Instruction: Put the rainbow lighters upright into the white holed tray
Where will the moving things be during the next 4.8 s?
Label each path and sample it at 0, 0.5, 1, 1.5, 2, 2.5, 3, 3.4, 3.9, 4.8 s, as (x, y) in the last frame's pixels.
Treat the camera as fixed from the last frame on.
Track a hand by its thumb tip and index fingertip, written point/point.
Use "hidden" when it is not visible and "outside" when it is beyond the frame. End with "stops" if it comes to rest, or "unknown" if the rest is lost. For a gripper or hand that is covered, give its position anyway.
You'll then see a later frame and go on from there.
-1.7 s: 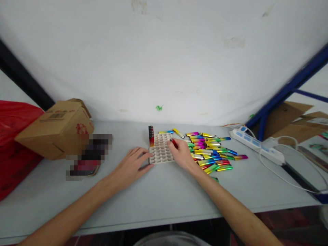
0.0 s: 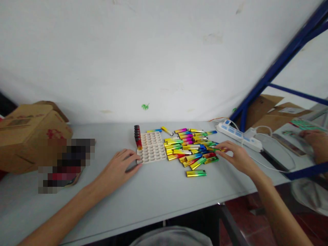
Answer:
red and gold lighter: (209, 155) (209, 156) (192, 134) (161, 146) (160, 145) (145, 146) (139, 148) stops
red and gold lighter: hidden hidden hidden hidden hidden hidden hidden hidden (184, 153) (161, 137)
right hand: (216, 151)/(214, 149) (213, 157)/(211, 155) (192, 127)/(188, 129) (153, 145)/(159, 153) (152, 142)/(159, 150) (143, 147)/(150, 151) (135, 150)/(141, 146) (182, 154)/(181, 156) (179, 157)/(178, 156) (158, 130)/(157, 136)

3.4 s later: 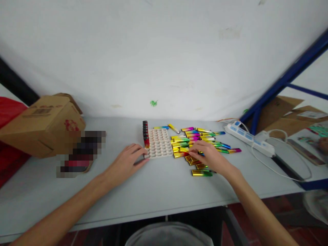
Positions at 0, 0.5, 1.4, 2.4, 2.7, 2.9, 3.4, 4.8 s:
red and gold lighter: hidden (190, 152) (169, 133) (165, 140) (156, 145) (151, 144) (146, 144) (146, 144)
right hand: (188, 152)/(188, 154) (185, 155)/(184, 153) (167, 126)/(165, 132) (159, 137)/(163, 144) (153, 142)/(160, 148) (151, 144)/(154, 148) (152, 148)/(157, 146) (207, 149)/(206, 143)

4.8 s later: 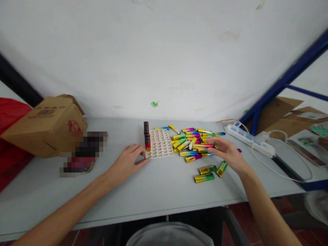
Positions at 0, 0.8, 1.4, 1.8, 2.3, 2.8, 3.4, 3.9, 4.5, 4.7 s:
red and gold lighter: (204, 146) (172, 144) (166, 146) (155, 150) (149, 148) stops
red and gold lighter: hidden hidden hidden hidden hidden hidden (201, 154) (201, 152) (199, 148) (198, 140)
left hand: (148, 159)/(145, 158) (149, 159)/(143, 158) (149, 159)/(143, 158) (150, 159)/(138, 159) stops
right hand: (208, 149)/(207, 144) (165, 142)/(171, 151) (159, 144)/(164, 151) (149, 149)/(156, 153) (143, 154)/(153, 149) (199, 153)/(195, 143) (213, 153)/(208, 144) (209, 152)/(208, 152) (206, 149)/(205, 146) (203, 137)/(201, 131)

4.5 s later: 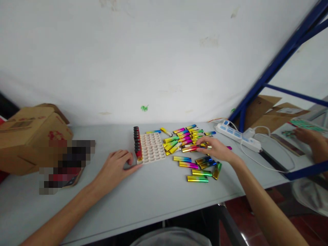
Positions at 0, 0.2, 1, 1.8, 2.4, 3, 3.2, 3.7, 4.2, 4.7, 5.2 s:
red and gold lighter: (190, 149) (188, 141) (163, 146) (159, 145) (139, 159) (135, 159) stops
silver and gold lighter: (166, 132) (166, 132) (166, 132) (166, 132) (166, 132) (166, 132) (166, 132) (169, 126) (165, 131) (165, 138) (165, 139)
left hand: (141, 165)/(130, 166) (141, 165)/(130, 166) (142, 165)/(130, 167) (142, 165)/(131, 167) (142, 166)/(131, 167) (130, 150)/(129, 150) (129, 130)/(132, 129) (140, 129)/(144, 135) (137, 128)/(144, 132) (135, 135)/(140, 134) (138, 142)/(141, 135)
right hand: (197, 149)/(196, 147) (193, 138)/(191, 133) (155, 144)/(163, 154) (154, 145)/(155, 148) (141, 162)/(142, 159) (173, 131)/(173, 133) (168, 134)/(170, 133) (169, 123)/(169, 125) (162, 127)/(164, 137) (160, 135)/(166, 144) (157, 138)/(163, 145)

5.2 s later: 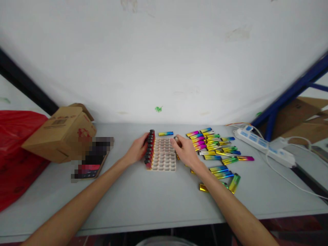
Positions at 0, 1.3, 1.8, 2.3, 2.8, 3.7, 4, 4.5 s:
silver and gold lighter: (177, 142) (170, 150) (167, 135) (157, 136) stops
right hand: (170, 141)/(176, 148) (169, 153)/(169, 155) (164, 136)/(167, 142) (156, 136)/(159, 137) (161, 148)/(162, 143) (163, 156)/(163, 154) (163, 156)/(162, 154) (202, 153)/(201, 153)

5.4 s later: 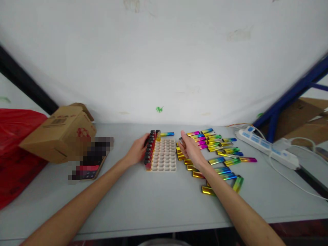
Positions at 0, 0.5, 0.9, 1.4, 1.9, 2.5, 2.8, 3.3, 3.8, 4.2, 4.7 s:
silver and gold lighter: (181, 142) (181, 144) (179, 143) (164, 139) (159, 140) stops
silver and gold lighter: hidden hidden hidden hidden hidden hidden hidden (215, 136) (211, 131) (191, 129) hidden
right hand: (179, 132)/(184, 148) (180, 135)/(184, 150) (179, 134)/(177, 150) (163, 137)/(167, 143) (157, 137)/(161, 138) (157, 137)/(162, 137) (179, 133)/(180, 134) (213, 134)/(209, 134) (212, 133)/(213, 133) (194, 124)/(192, 127) unknown

